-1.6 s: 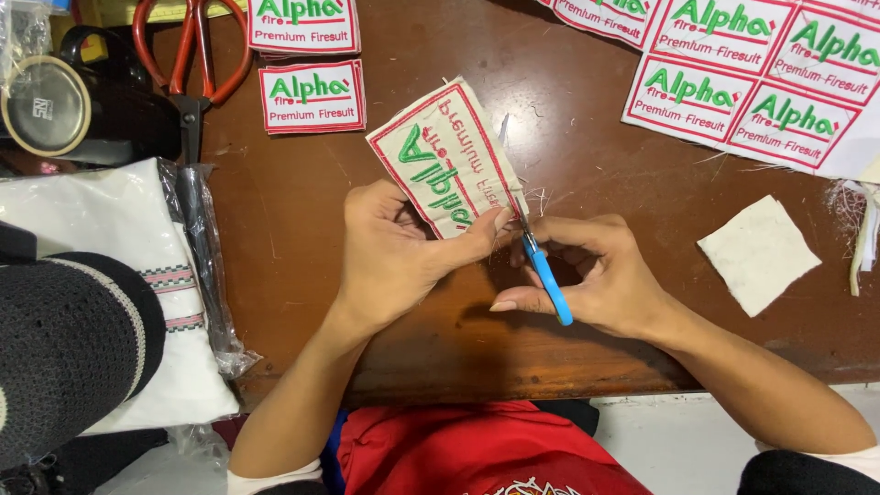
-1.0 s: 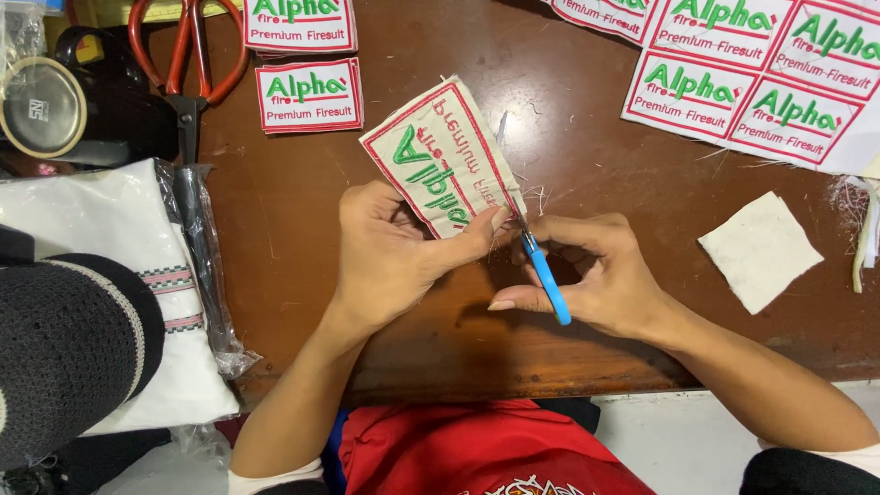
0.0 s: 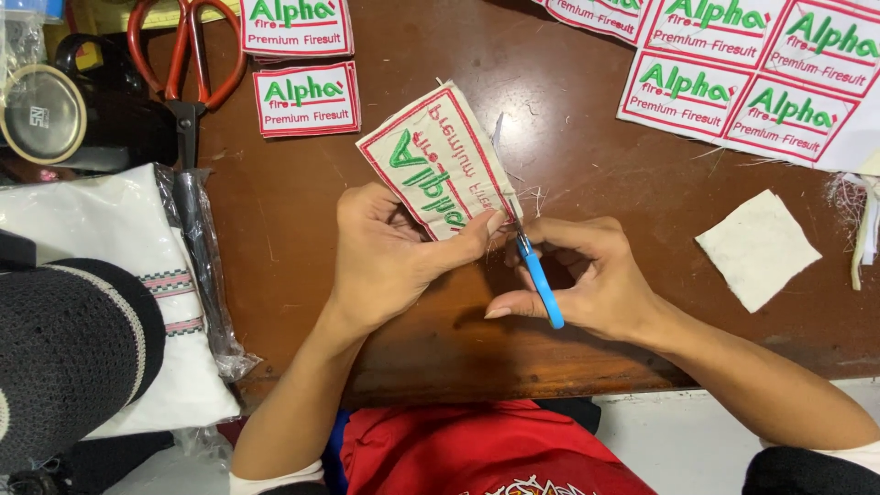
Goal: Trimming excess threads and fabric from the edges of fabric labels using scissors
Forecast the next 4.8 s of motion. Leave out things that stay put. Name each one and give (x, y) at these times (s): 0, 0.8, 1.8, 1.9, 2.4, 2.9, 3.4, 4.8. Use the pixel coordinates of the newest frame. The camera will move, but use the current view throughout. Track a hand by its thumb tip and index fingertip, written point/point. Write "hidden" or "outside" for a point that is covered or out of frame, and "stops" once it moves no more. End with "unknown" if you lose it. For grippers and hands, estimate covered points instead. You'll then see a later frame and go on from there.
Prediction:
right hand: (494, 315)/(497, 252) (491, 319)/(506, 265) (490, 322)/(509, 267) stops

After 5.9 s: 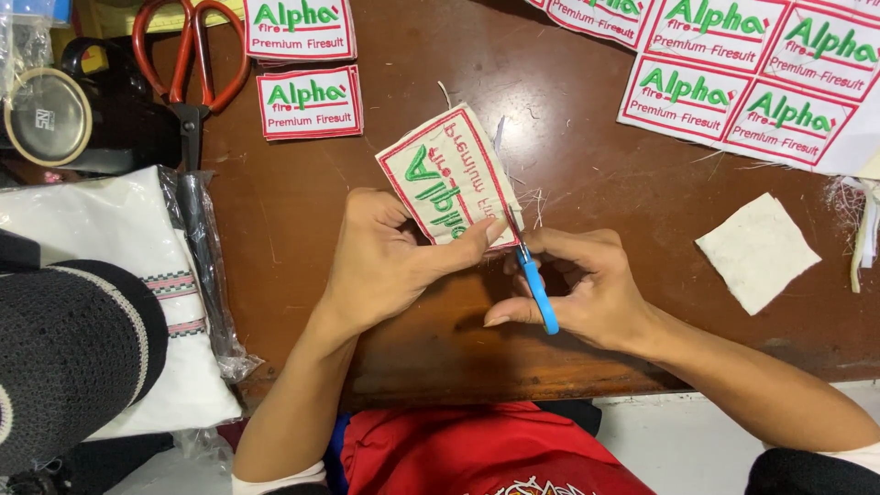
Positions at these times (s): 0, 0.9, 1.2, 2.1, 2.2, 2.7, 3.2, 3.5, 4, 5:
embroidered Alpha fabric label: (451, 183) (455, 186) (455, 186) (457, 188) (457, 188) (458, 190) (462, 187) (459, 192) (458, 194) (492, 199)
small blue-handled scissors: (527, 263) (528, 262) (529, 262) (531, 262) (531, 262) (531, 262) (535, 262) (531, 263) (532, 264) (625, 217)
left hand: (496, 226)/(492, 227) (499, 228)/(496, 232) (499, 228)/(496, 232) (502, 232)/(499, 236) (501, 229)/(496, 237) (503, 232)/(499, 239) (500, 223)/(498, 220) (500, 224)/(487, 235) (498, 225)/(487, 238) (520, 219)/(510, 223)
right hand: (493, 322)/(504, 264) (493, 322)/(507, 262) (493, 323)/(506, 262) (492, 319)/(502, 257) (492, 319)/(502, 257) (492, 319)/(503, 259) (496, 321)/(500, 255) (493, 325)/(501, 262) (493, 322)/(501, 262) (548, 222)/(588, 198)

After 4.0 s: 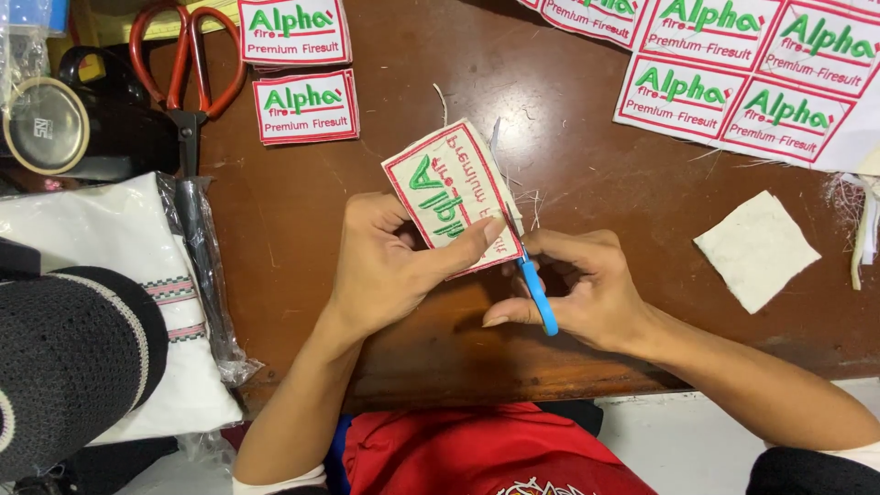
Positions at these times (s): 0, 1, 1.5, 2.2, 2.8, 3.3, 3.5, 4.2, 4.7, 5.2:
embroidered Alpha fabric label: (452, 197) (487, 201) (496, 199) (489, 194) (484, 192) (483, 191) (462, 175) (419, 152) (425, 157) (430, 158)
small blue-handled scissors: (528, 265) (620, 218) (597, 209) (586, 229) (580, 228) (598, 218) (604, 204) (531, 249) stops
left hand: (493, 227)/(482, 240) (516, 221)/(505, 225) (522, 216)/(510, 225) (517, 210)/(500, 228) (515, 212)/(505, 220) (513, 217)/(516, 207) (496, 202)/(499, 198) (460, 179)/(465, 176) (469, 185)/(469, 180) (472, 186)/(473, 181)
right hand: (490, 324)/(498, 264) (543, 224)/(583, 199) (544, 210)/(571, 190) (541, 209)/(571, 194) (540, 207)/(573, 199) (539, 223)/(576, 197) (535, 227)/(569, 188) (509, 313)/(520, 281) (515, 310)/(528, 282) (516, 319)/(525, 288)

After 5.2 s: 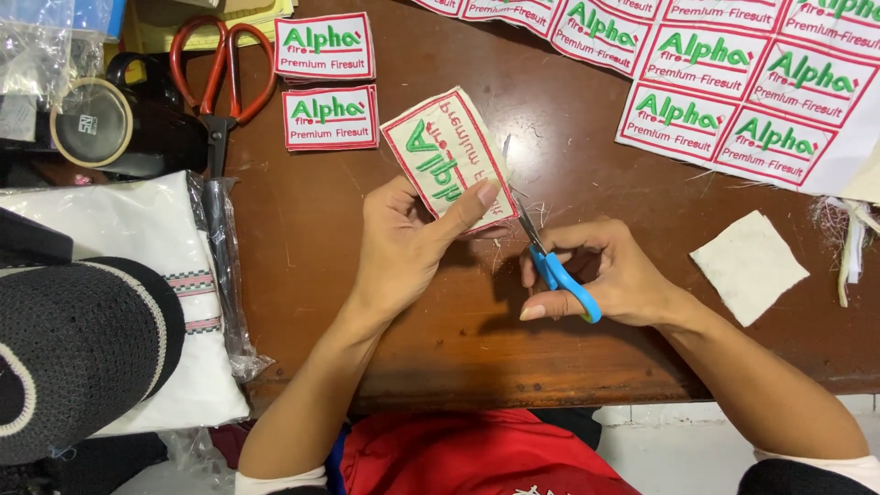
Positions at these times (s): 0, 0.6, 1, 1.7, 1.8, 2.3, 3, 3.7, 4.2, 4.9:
embroidered Alpha fabric label: (450, 164) (452, 165) (474, 189) (474, 189) (474, 189) (477, 192) (475, 191) (476, 193) stops
left hand: (488, 190)/(488, 186) (489, 195)/(491, 187) (506, 216)/(505, 217) (512, 212)/(511, 215) (510, 212)/(512, 215) (513, 218)/(511, 230) (511, 216)/(513, 223) (512, 219)/(511, 222) stops
right hand: (524, 318)/(533, 290) (544, 324)/(541, 302) (528, 317)/(534, 291) (517, 307)/(531, 280) (517, 305)/(529, 279) (518, 312)/(530, 281) (510, 307)/(526, 275) stops

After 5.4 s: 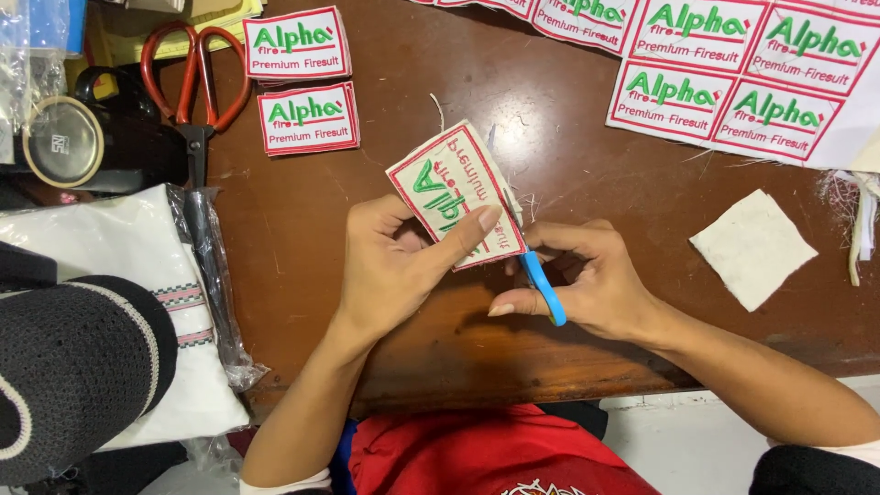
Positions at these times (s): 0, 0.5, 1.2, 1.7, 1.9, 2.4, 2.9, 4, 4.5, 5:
embroidered Alpha fabric label: (457, 197) (454, 203) (456, 203) (458, 204) (459, 205) (454, 210) (458, 212) stops

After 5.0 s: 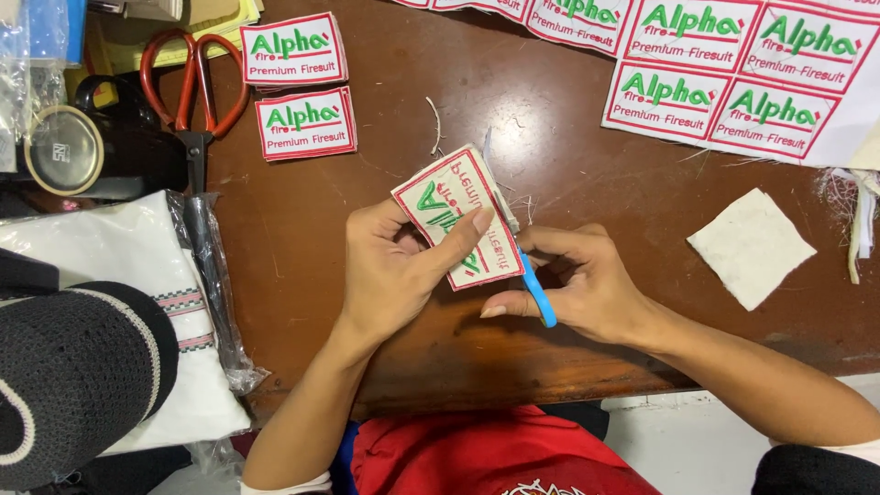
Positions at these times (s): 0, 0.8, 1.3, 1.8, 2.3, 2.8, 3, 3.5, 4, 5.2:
embroidered Alpha fabric label: (458, 216) (459, 216) (461, 217) (460, 217) (463, 220) (466, 222) (465, 221) (463, 230) (465, 230) (469, 237)
right hand: (487, 315)/(492, 271) (487, 311)/(498, 276) (488, 314)/(497, 274) (487, 310)/(498, 275) (486, 309)/(498, 276) (487, 307)/(500, 277) (487, 307)/(502, 276) (488, 296)/(495, 272) stops

